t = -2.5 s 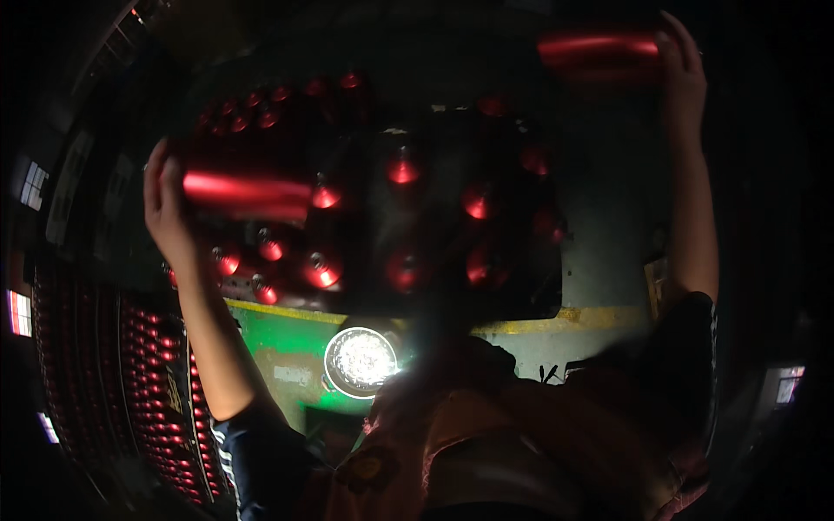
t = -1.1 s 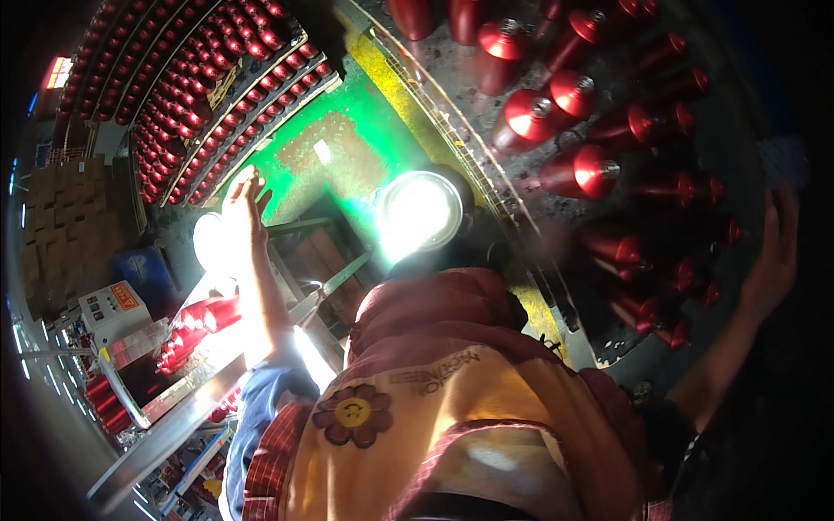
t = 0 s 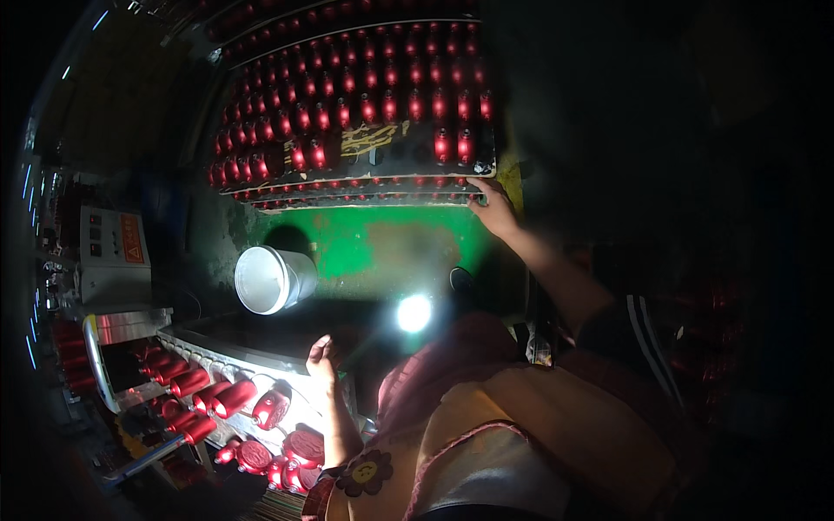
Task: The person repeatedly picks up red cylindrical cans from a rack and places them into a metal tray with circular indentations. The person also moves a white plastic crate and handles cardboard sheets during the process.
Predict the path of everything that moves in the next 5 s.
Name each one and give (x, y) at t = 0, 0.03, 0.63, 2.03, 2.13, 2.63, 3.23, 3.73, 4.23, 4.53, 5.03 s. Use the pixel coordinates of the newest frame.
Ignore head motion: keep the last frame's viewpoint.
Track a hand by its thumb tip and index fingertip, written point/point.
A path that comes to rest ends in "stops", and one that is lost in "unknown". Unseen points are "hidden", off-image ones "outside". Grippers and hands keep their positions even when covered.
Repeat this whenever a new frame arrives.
flat round red bottle: (442, 145) (442, 145) (447, 122) (233, 270) (226, 285) (199, 304) (176, 297) (190, 307) (195, 287) (203, 352) (213, 452)
flat round red bottle: (465, 145) (465, 145) (474, 129) (235, 199) (215, 222) (186, 261) (167, 252) (145, 255) (176, 237) (180, 254) (156, 326)
left hand: (324, 343)/(324, 337) (330, 332)/(330, 326) (464, 158)/(462, 136) (244, 296)/(240, 278) (240, 302)/(235, 283) (211, 309)/(203, 292) (178, 273)/(180, 253) (193, 305)/(199, 290) (195, 306)/(199, 295) (204, 369)/(208, 363) (214, 451)/(211, 466)
right hand: (470, 208)/(470, 185) (469, 198)/(470, 175) (470, 163)/(469, 142) (243, 185)/(235, 209) (225, 204)/(218, 230) (195, 251)/(194, 270) (170, 248)/(176, 265) (151, 256)/(156, 270) (174, 227)/(179, 245) (174, 244)/(182, 258) (146, 312)/(146, 314)

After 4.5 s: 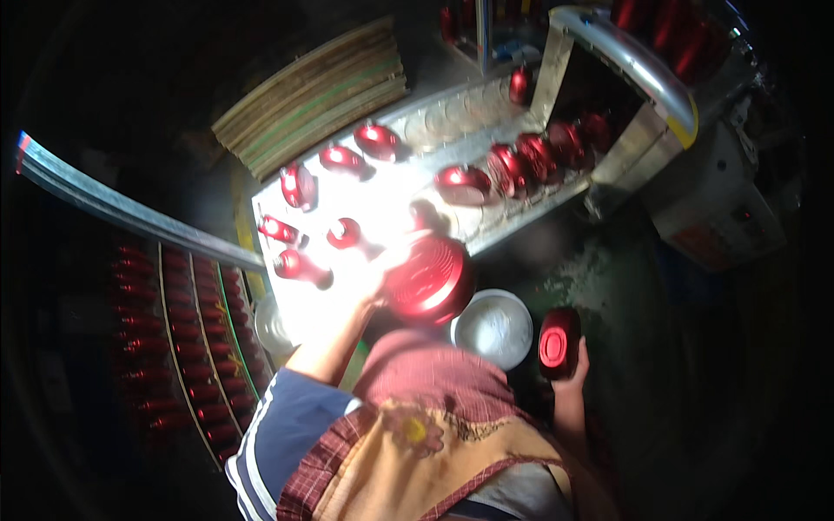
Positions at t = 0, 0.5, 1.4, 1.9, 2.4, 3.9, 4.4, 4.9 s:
flat round red bottle: (426, 277) (392, 110) (319, 152) (319, 152) (319, 152) (319, 152) hidden hidden
flat round red bottle: (559, 343) (519, 250) (373, 129) (371, 139) (371, 139) (371, 139) (371, 139) hidden
flat round red bottle: (378, 141) (378, 141) (279, 203) (280, 243) (302, 251) (502, 167) (519, 160) (572, 139)
left hand: (412, 257)/(430, 249) (393, 108)/(383, 86) (282, 211)/(272, 193) (261, 228)/(255, 228) (282, 238)/(277, 243) (494, 164)/(490, 156) (510, 151)/(499, 142) (563, 142)/(556, 136)
right hand: (586, 337)/(567, 324) (553, 251)/(565, 232) (384, 147)/(374, 129) (473, 173)/(482, 151) (540, 138)/(554, 131) (517, 155)/(531, 147) (552, 167)/(564, 152) (639, 259)/(646, 253)

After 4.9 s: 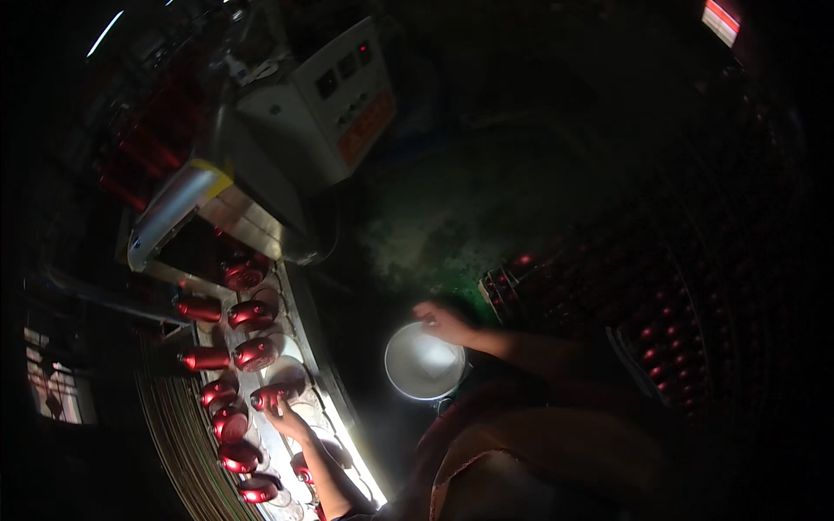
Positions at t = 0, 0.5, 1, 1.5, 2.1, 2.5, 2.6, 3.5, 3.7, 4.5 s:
flat round red bottle: hidden hidden (525, 262) (541, 302) (475, 307) (398, 360) (371, 354) (276, 298) (277, 274) (147, 425)
flat round red bottle: hidden hidden (538, 288) (555, 327) (535, 326) (527, 336) (515, 336) (332, 248) (331, 219) (188, 240)
left hand: (276, 391)/(268, 389) (421, 222)/(426, 220) (484, 303)/(488, 300) (530, 326)/(541, 308) (480, 328)/(488, 307) (396, 368)/(380, 340) (361, 365)/(342, 334) (266, 301)/(280, 276) (263, 282)/(277, 256) (157, 468)/(158, 483)
right hand: (423, 328)/(417, 309) (575, 290)/(584, 279) (557, 365)/(567, 354) (529, 337)/(547, 321) (525, 333)/(540, 320) (524, 335)/(537, 314) (520, 339)/(529, 311) (333, 234)/(310, 248) (329, 207)/(310, 222) (191, 241)/(176, 236)

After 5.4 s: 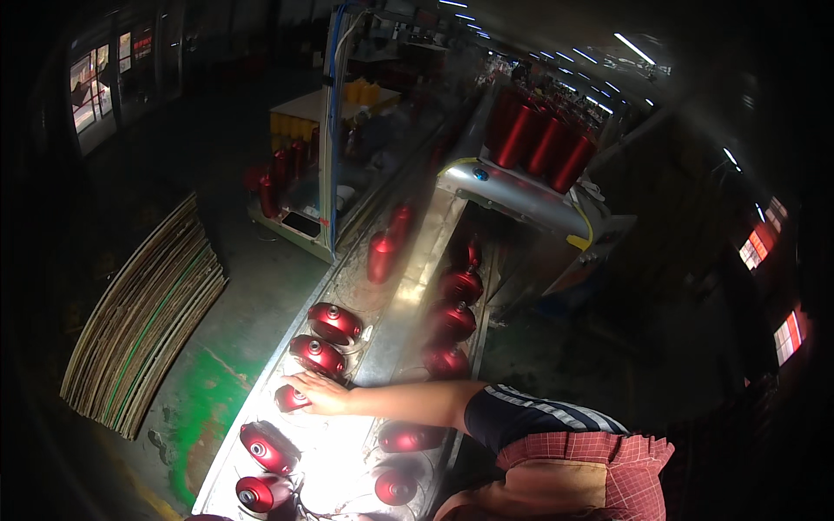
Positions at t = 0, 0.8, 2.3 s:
left hand: (232, 496)/(209, 482) (240, 358)/(213, 333) outside
right hand: (308, 413)/(286, 379) (364, 447)/(338, 422) (461, 383)/(448, 353)

